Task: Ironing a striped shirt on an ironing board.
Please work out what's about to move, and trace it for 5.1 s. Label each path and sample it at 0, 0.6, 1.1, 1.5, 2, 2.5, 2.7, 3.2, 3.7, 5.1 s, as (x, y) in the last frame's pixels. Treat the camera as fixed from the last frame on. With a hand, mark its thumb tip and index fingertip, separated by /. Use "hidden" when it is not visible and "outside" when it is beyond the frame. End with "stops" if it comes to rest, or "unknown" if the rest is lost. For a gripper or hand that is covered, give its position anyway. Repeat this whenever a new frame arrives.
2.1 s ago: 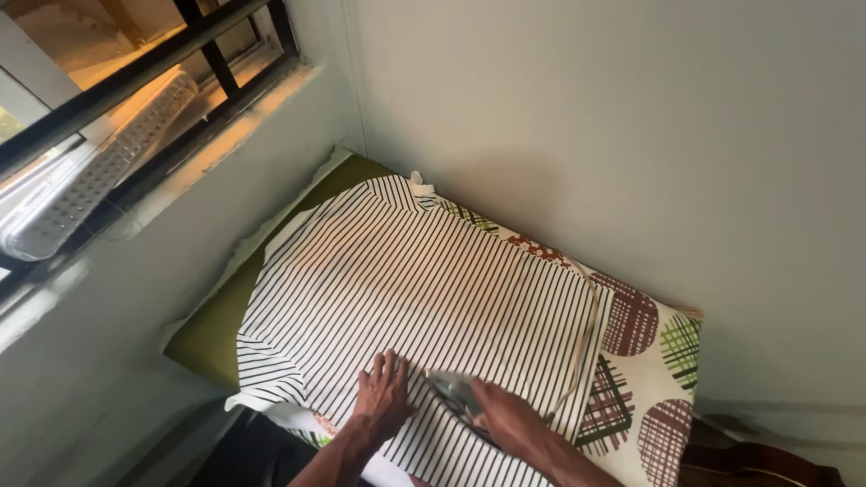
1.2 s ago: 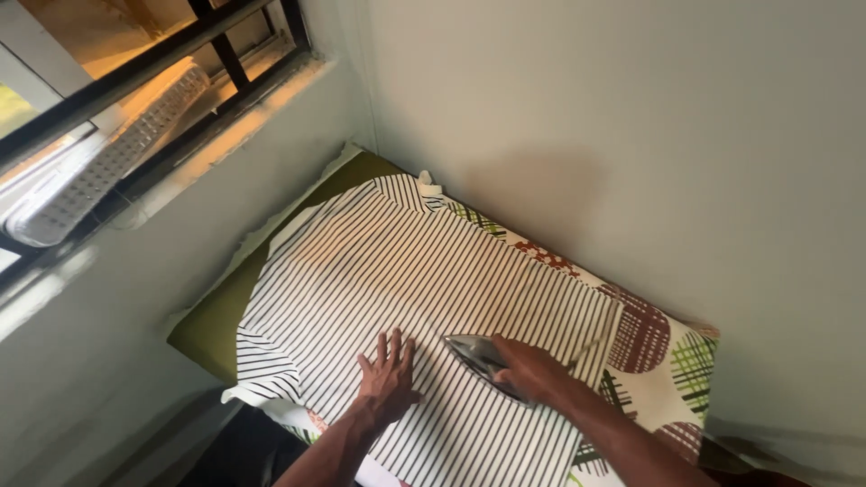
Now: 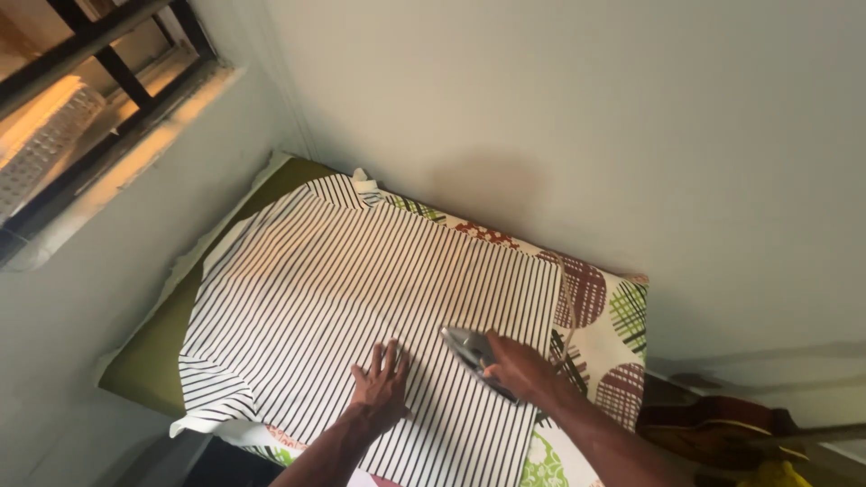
grey clothes iron: (474, 354) (405, 343) (386, 311) (386, 296) (388, 289) (392, 266) (387, 263) (392, 260) (412, 246) (383, 218)
left hand: (410, 418)/(407, 352) (360, 414)/(347, 362) (348, 390)/(337, 356) (351, 362)/(344, 322) (354, 345)/(349, 305) (366, 333)/(358, 299) (370, 327)/(362, 296) (368, 318)/(362, 290) (379, 319)/(369, 284) (352, 279)/(341, 241)
right hand: (490, 372)/(489, 337) (417, 359)/(414, 339) (397, 318)/(395, 299) (386, 300)/(398, 294) (394, 303)/(404, 287) (397, 277)/(411, 258) (396, 272)/(405, 255) (399, 271)/(409, 253) (415, 244)/(432, 240) (385, 216)/(402, 212)

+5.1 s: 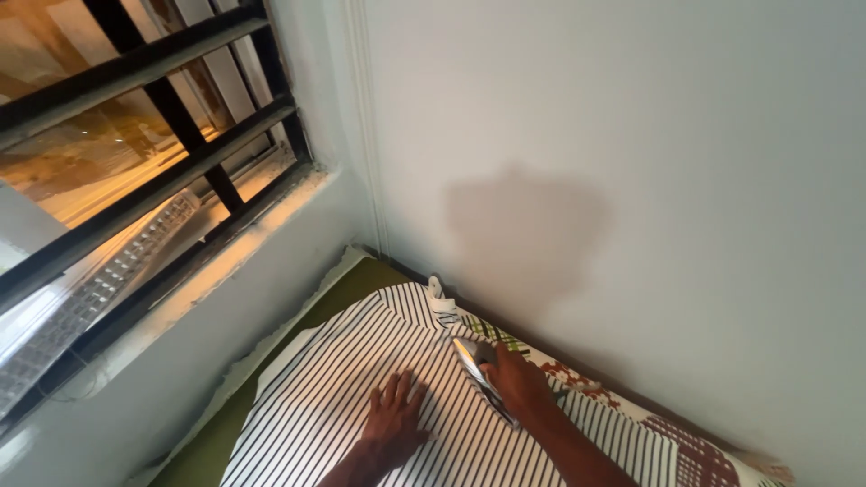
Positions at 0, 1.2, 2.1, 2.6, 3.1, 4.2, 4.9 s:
grey clothes iron: (478, 367) (429, 353) (388, 318) (374, 326) (366, 327) (368, 325) (392, 375)
black and white striped shirt: (422, 414) (422, 414) (403, 391) (394, 395) (397, 402) (394, 406) (427, 413)
left hand: (433, 441)/(422, 384) (373, 325)/(362, 298) (379, 310)/(374, 309) (355, 320)/(352, 314) (349, 330)/(347, 323) (330, 337)/(332, 334) (347, 359)/(346, 331)
right hand: (482, 367)/(500, 362) (432, 355)/(451, 350) (390, 317)/(410, 319) (374, 325)/(392, 321) (364, 324)/(383, 320) (369, 319)/(387, 315) (398, 380)/(416, 373)

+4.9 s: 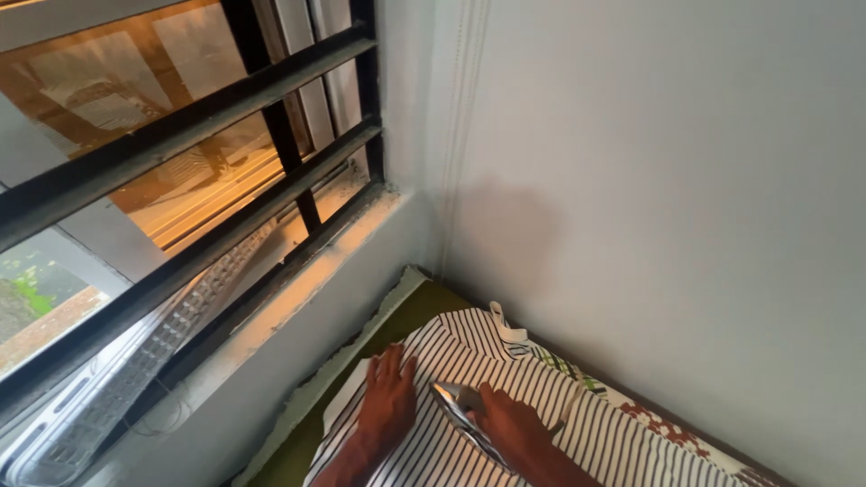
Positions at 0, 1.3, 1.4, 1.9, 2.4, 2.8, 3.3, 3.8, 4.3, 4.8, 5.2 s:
grey clothes iron: (461, 407) (542, 392) (542, 399) (486, 431) (453, 436) (493, 481) outside outside outside outside outside
black and white striped shirt: (453, 430) (453, 430) (453, 430) (453, 430) (453, 430) (453, 430) (453, 430) (500, 453) (501, 455) stops
left hand: (411, 387)/(411, 357) (480, 450)/(458, 384) (479, 451)/(456, 388) (450, 471)/(424, 409) outside/(381, 436) outside/(345, 442) (347, 441)/(332, 443) (345, 431)/(341, 435) (342, 440)/(342, 457) (332, 482)/outside outside
right hand: (470, 414)/(486, 406) (545, 389)/(564, 380) (546, 401)/(567, 384) (494, 438)/(508, 427) (457, 441)/(474, 434) outside/(519, 481) outside outside outside/(400, 481) outside/(376, 482) outside/(359, 448)

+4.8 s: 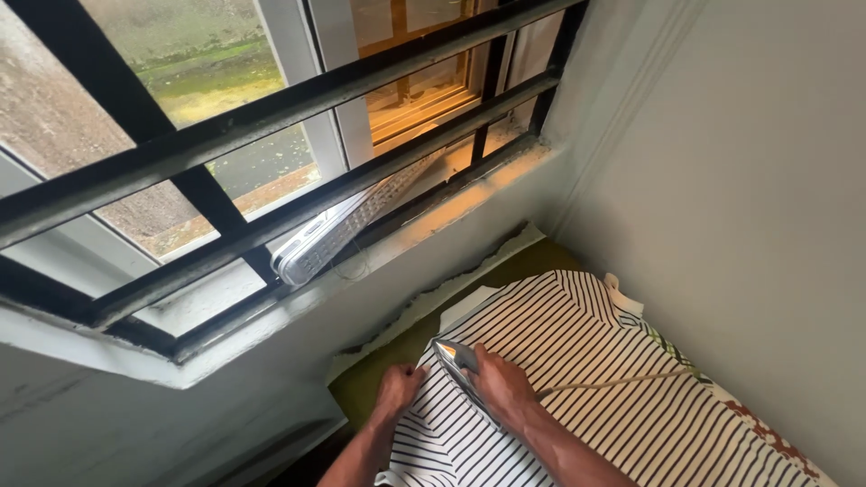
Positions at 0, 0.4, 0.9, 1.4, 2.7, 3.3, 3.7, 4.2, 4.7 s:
grey clothes iron: (460, 365) (451, 366) (450, 371) (441, 391) (432, 414) (444, 405) (453, 369) (471, 406) (488, 439)
black and white striped shirt: (568, 402) (568, 400) (569, 399) (584, 404) (576, 415) (575, 415) (573, 406) (571, 416) (575, 430)
left hand: (424, 368)/(420, 379) (416, 386)/(408, 401) (413, 395)/(406, 412) (414, 394)/(412, 413) (405, 440)/(397, 434) (407, 409)/(402, 414) (403, 408)/(400, 413) (412, 423)/(394, 412) outside
right hand: (462, 372)/(476, 364) (460, 389)/(465, 338) (462, 391)/(462, 364) (453, 410)/(455, 383) (450, 420)/(446, 400) (457, 422)/(460, 397) (456, 381)/(471, 359) (474, 425)/(488, 403) (487, 453)/(509, 435)

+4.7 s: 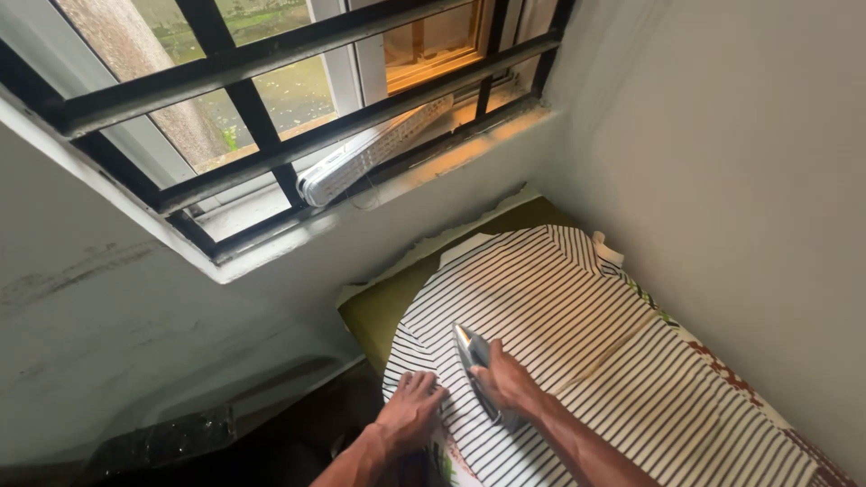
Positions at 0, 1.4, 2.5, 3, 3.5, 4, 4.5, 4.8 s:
grey clothes iron: (475, 358) (473, 372) (471, 382) (503, 412) (491, 464) (514, 468) (543, 469) (545, 439)
black and white striped shirt: (555, 358) (577, 365) (573, 370) (574, 370) (568, 378) (559, 384) stops
left hand: (433, 418)/(443, 395) (435, 402)/(427, 403) (440, 409)/(439, 424) (439, 403)/(431, 407) (435, 402)/(436, 407) (460, 426)/(447, 434) (492, 481)/(473, 416) (492, 483)/(471, 416)
right hand: (473, 368)/(494, 358) (462, 359)/(489, 360) (463, 375)/(489, 373) (502, 410)/(517, 397) (504, 477)/(507, 455) (521, 475)/(527, 459) (551, 477)/(564, 470) (550, 440)/(565, 433)

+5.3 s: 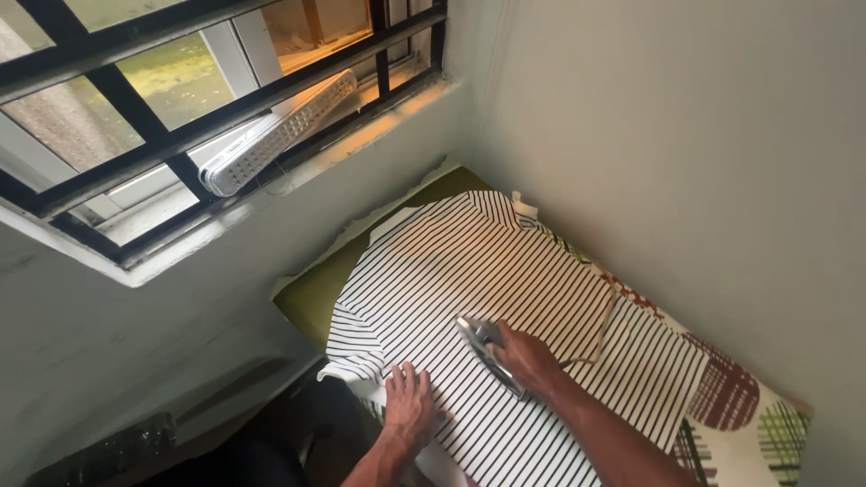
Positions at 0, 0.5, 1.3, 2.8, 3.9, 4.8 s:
grey clothes iron: (484, 345) (467, 332) (482, 313) (556, 407) (589, 390) (643, 356)
left hand: (448, 417)/(420, 375) (472, 413)/(436, 352) (472, 401)/(445, 351) (518, 467)/(492, 384) (523, 478)/(518, 392) (536, 451)/(538, 387)
right hand: (490, 349)/(496, 338) (480, 338)/(470, 322) (493, 316)/(488, 298) (572, 425)/(572, 404) (596, 389)/(602, 384) (646, 351)/(662, 354)

